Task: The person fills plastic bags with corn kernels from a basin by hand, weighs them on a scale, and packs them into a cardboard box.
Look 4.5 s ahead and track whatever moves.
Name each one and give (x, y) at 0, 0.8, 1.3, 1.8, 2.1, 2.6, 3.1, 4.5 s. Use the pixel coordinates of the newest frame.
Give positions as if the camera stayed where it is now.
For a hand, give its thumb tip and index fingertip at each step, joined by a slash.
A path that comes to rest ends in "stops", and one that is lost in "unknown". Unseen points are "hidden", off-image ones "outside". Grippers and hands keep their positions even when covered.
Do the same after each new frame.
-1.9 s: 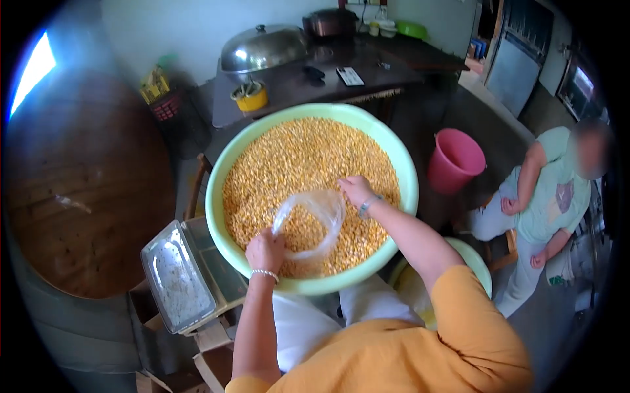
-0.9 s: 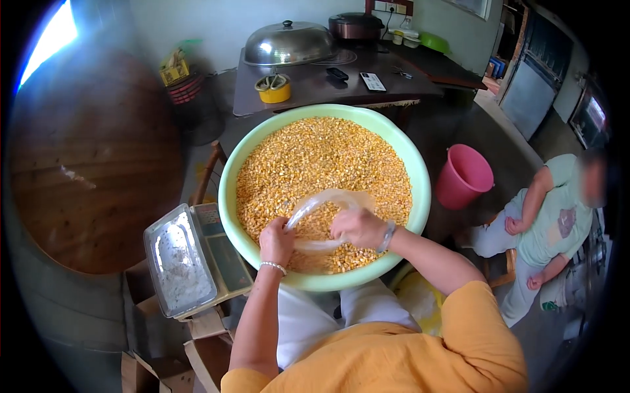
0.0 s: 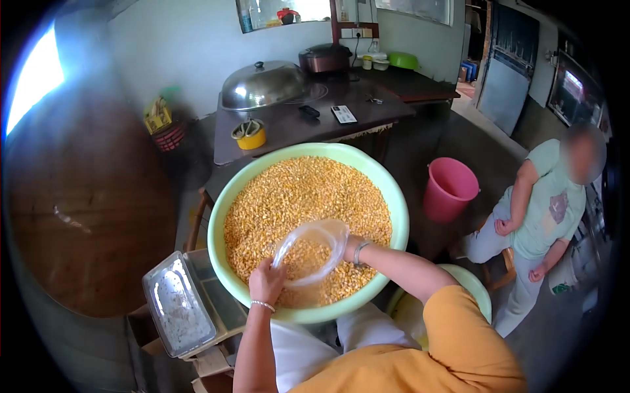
clear plastic bag of corn kernels: (309, 256) (309, 256) (312, 251) (304, 260) (301, 265) (296, 259) (294, 249) (300, 270)
left hand: (284, 269)/(275, 261) (278, 266)/(274, 263) (277, 266)/(272, 262) (267, 273)/(268, 268) (250, 278)/(249, 276) (272, 292)/(239, 260) (266, 235)/(266, 232) (285, 250)/(286, 242)
right hand: (331, 249)/(333, 239) (330, 208)/(332, 216) (289, 263)/(286, 258) (326, 241)/(333, 245) (337, 243)/(339, 246) (350, 264)/(341, 221) (330, 241)/(333, 240) (293, 242)/(295, 241)

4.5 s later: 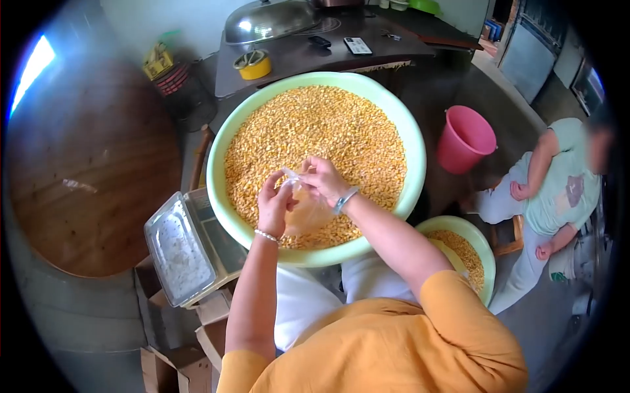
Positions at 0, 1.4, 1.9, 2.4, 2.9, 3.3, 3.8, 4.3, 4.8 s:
clear plastic bag of corn kernels: (304, 207) (309, 199) (311, 200) (220, 187) (148, 242) (158, 252) (157, 263) (151, 259) (151, 261)
left hand: (288, 183)/(289, 175) (301, 217)/(288, 177) (302, 190)/(300, 182) (201, 163)/(214, 166) (118, 237)/(128, 236) (148, 269)/(133, 261) (139, 261)/(136, 260) (125, 255)/(132, 257) (126, 255)/(134, 258)
right hand: (297, 174)/(299, 173) (300, 179)/(295, 185) (293, 176)/(288, 174) (213, 129)/(215, 133) (135, 180)/(136, 187) (156, 206)/(150, 206) (151, 247)/(147, 247) (148, 256)/(139, 253) (144, 252)/(139, 250)

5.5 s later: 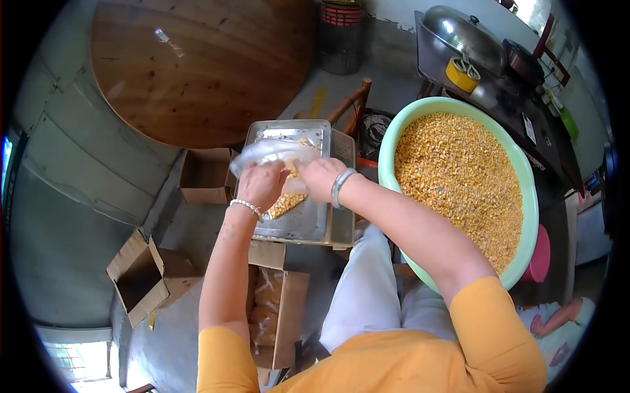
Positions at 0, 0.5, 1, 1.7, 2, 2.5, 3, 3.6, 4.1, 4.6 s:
left hand: (285, 172)/(280, 171) (296, 207)/(301, 203) (277, 172)/(290, 166) (412, 212)/(416, 205) (440, 219)/(435, 214) (457, 222)/(441, 222) (451, 189)/(456, 198) (263, 154)/(276, 155) (272, 147)/(281, 148) (450, 247)/(452, 225)
right hand: (313, 183)/(306, 172) (318, 166)/(319, 160) (327, 170)/(313, 162) (470, 200)/(465, 197) (466, 229)/(463, 229) stops

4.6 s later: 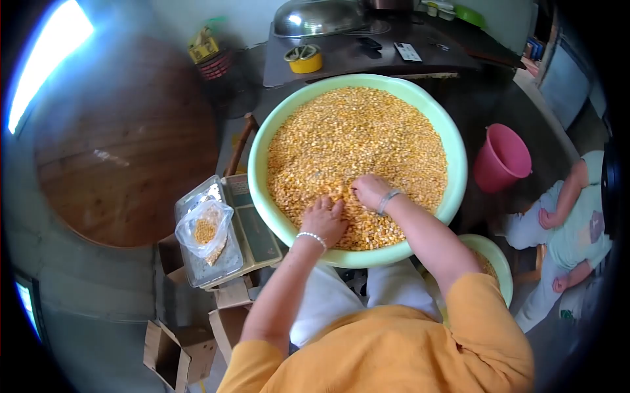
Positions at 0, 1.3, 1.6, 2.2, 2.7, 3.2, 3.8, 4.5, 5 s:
clear plastic bag of corn kernels: (205, 231) (205, 231) (205, 231) (205, 231) (205, 231) (205, 231) (202, 232) (188, 220) (324, 198)
left hand: (345, 219)/(338, 199) (335, 211)/(333, 198) (330, 207)/(327, 195) (315, 207)/(321, 198) (242, 243)/(241, 234) (191, 240)/(167, 244) (200, 248)/(202, 252) (169, 225)/(173, 217) (281, 189)/(290, 188)
right hand: (357, 190)/(358, 192) (367, 193)/(365, 195) (366, 194)/(366, 197) (359, 195)/(358, 194) (355, 188)/(355, 189) (276, 184)/(267, 180) (208, 221)/(205, 212) (197, 192)/(196, 199) (349, 181)/(346, 181)

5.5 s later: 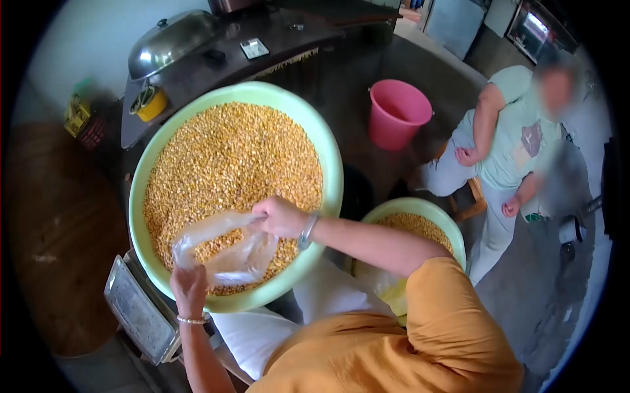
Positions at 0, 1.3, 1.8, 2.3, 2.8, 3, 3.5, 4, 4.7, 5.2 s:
clear plastic bag of corn kernels: (226, 249) (220, 241) (220, 239) (213, 254) (198, 258) (203, 248) (207, 237) stops
left hand: (199, 267)/(190, 252) (204, 243)/(194, 236) (207, 251)/(205, 249) (191, 257)/(192, 250) (168, 249)/(166, 244) (190, 248)/(185, 243) (182, 236)/(184, 220) (185, 224)/(194, 230) (187, 223)/(198, 226) (184, 218)/(189, 217)
right hand: (248, 227)/(255, 228) (217, 230)/(208, 220) (219, 224)/(212, 224) (209, 242)/(196, 232) (202, 227)/(195, 229) (202, 228)/(194, 231) (204, 225)/(196, 221) (202, 214)/(198, 221) (205, 209)/(202, 216) (199, 228)/(190, 222)

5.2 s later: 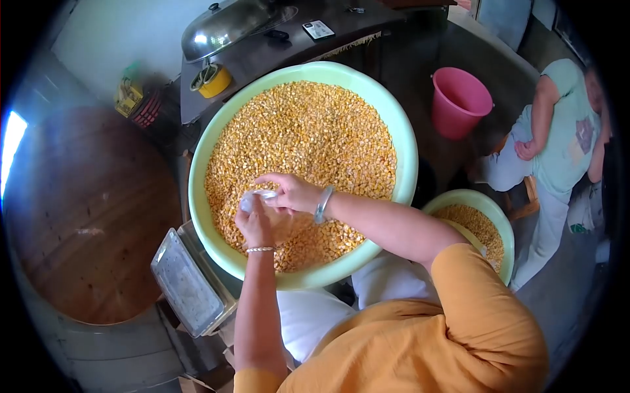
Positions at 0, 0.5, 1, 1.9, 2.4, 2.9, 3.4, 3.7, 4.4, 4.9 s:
left hand: (253, 193)/(258, 192) (254, 198)/(250, 196) (277, 225)/(252, 191) (266, 215)/(268, 198) (275, 205)/(248, 178) (267, 216)/(270, 214) (262, 216)/(263, 202) (275, 217)/(270, 197) (284, 209)/(274, 192) (255, 201)/(255, 195)
right hand: (270, 202)/(260, 197) (266, 213)/(257, 205) (262, 211)/(257, 213) (265, 213)/(261, 221) (269, 188)/(269, 196) (267, 210)/(265, 212) (274, 208)/(271, 203) (274, 202)/(270, 198) (277, 199)/(278, 194) (273, 203)/(270, 199)

